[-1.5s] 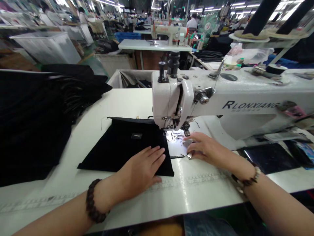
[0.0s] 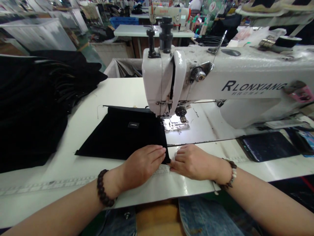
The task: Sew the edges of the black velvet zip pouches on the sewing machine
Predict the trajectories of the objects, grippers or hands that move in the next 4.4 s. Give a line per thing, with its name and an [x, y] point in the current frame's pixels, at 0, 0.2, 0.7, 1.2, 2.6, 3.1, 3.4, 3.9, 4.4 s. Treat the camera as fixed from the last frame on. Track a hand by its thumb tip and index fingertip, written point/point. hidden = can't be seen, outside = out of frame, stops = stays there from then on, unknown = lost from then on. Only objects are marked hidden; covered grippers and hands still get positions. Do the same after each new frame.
black velvet zip pouch: [128, 134] [127, 135] [126, 134] [128, 122] [119, 112] [138, 181] [138, 180] [137, 180] [137, 184]
left hand: [161, 161]/[165, 157] [161, 164]/[166, 159] [157, 165]/[165, 162] [156, 145]/[162, 143] [148, 125]/[155, 124] [159, 150]/[162, 139] [159, 157]/[162, 141] [150, 232]/[168, 213] [160, 228]/[170, 227]
right hand: [171, 170]/[176, 169] [172, 174]/[179, 171] [172, 170]/[169, 164] [166, 151]/[165, 145] [168, 146]/[166, 141] [170, 147]/[166, 141] [175, 157]/[174, 157] [176, 225]/[170, 219] [180, 230]/outside

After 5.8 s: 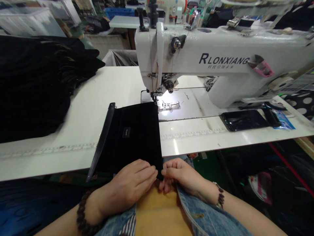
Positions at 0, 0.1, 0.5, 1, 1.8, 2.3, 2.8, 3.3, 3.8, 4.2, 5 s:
black velvet zip pouch: [132, 139] [132, 139] [132, 139] [133, 134] [133, 106] [133, 94] [130, 85] [128, 85] [129, 87] [129, 87] [119, 121]
left hand: [153, 181]/[159, 178] [153, 181]/[159, 178] [144, 187]/[158, 176] [156, 172]/[159, 172] [149, 127]/[154, 130] [149, 110]/[152, 114] [148, 99]/[152, 103] [148, 100]/[152, 103] [149, 103]/[152, 105] [150, 103]/[151, 105] [144, 122]/[148, 115]
right hand: [160, 172]/[165, 179] [160, 174]/[166, 179] [163, 176]/[167, 180] [172, 168]/[166, 167] [161, 131]/[162, 136] [159, 114]/[159, 118] [161, 113]/[157, 112] [171, 89]/[175, 99] [169, 89]/[174, 98] [163, 104]/[166, 109] [163, 109]/[163, 111]

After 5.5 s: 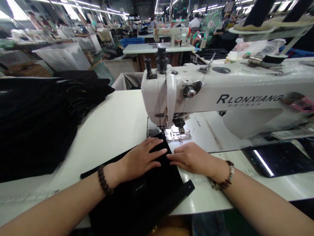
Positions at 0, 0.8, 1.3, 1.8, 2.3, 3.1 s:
black velvet zip pouch: [137, 184] [122, 178] [118, 180] [128, 159] [130, 138] [131, 129]
left hand: [159, 163]/[165, 152] [143, 205]/[159, 182] [144, 209]/[162, 187] [155, 178]/[165, 168] [155, 147]/[161, 144] [152, 145]/[161, 138]
right hand: [170, 163]/[167, 160] [182, 202]/[164, 181] [179, 212]/[163, 193] [172, 177]/[165, 174] [167, 143]/[170, 142] [167, 147]/[166, 140]

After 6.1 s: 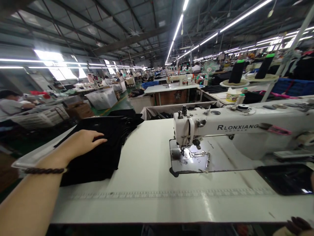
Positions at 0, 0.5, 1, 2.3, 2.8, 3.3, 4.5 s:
black velvet zip pouch: [101, 130] [90, 100] [129, 196] hidden [182, 202] [163, 204] [169, 196]
left hand: [106, 138]/[104, 136] [70, 87]/[66, 88] unknown

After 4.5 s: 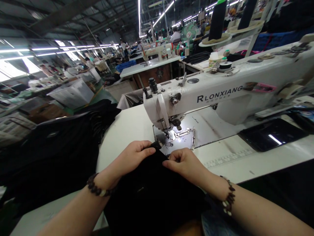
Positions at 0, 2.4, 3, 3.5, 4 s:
black velvet zip pouch: [150, 193] [150, 162] [148, 162] [145, 162] [144, 156]
right hand: [164, 164]/[174, 169] [173, 154]/[172, 155] [173, 152]/[171, 154] [173, 155]/[172, 157] [173, 151]/[170, 152]

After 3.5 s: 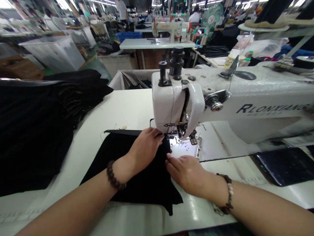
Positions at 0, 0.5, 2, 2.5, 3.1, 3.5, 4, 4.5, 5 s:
black velvet zip pouch: [133, 169] [132, 159] [133, 156] [132, 154] stops
left hand: [160, 142]/[165, 140] [159, 146]/[165, 142] [154, 141]/[143, 156] [158, 153]/[156, 162] [160, 151]/[158, 161] [163, 180]/[173, 172] [162, 180]/[172, 174] [163, 180]/[173, 174] [165, 186]/[173, 179]
right hand: [171, 168]/[169, 168] [171, 161]/[167, 160] [177, 178]/[169, 173] [170, 177]/[167, 157] [171, 179]/[169, 162] [178, 183]/[178, 181] [182, 196]/[175, 186] [182, 208]/[174, 188] [181, 208]/[176, 193]

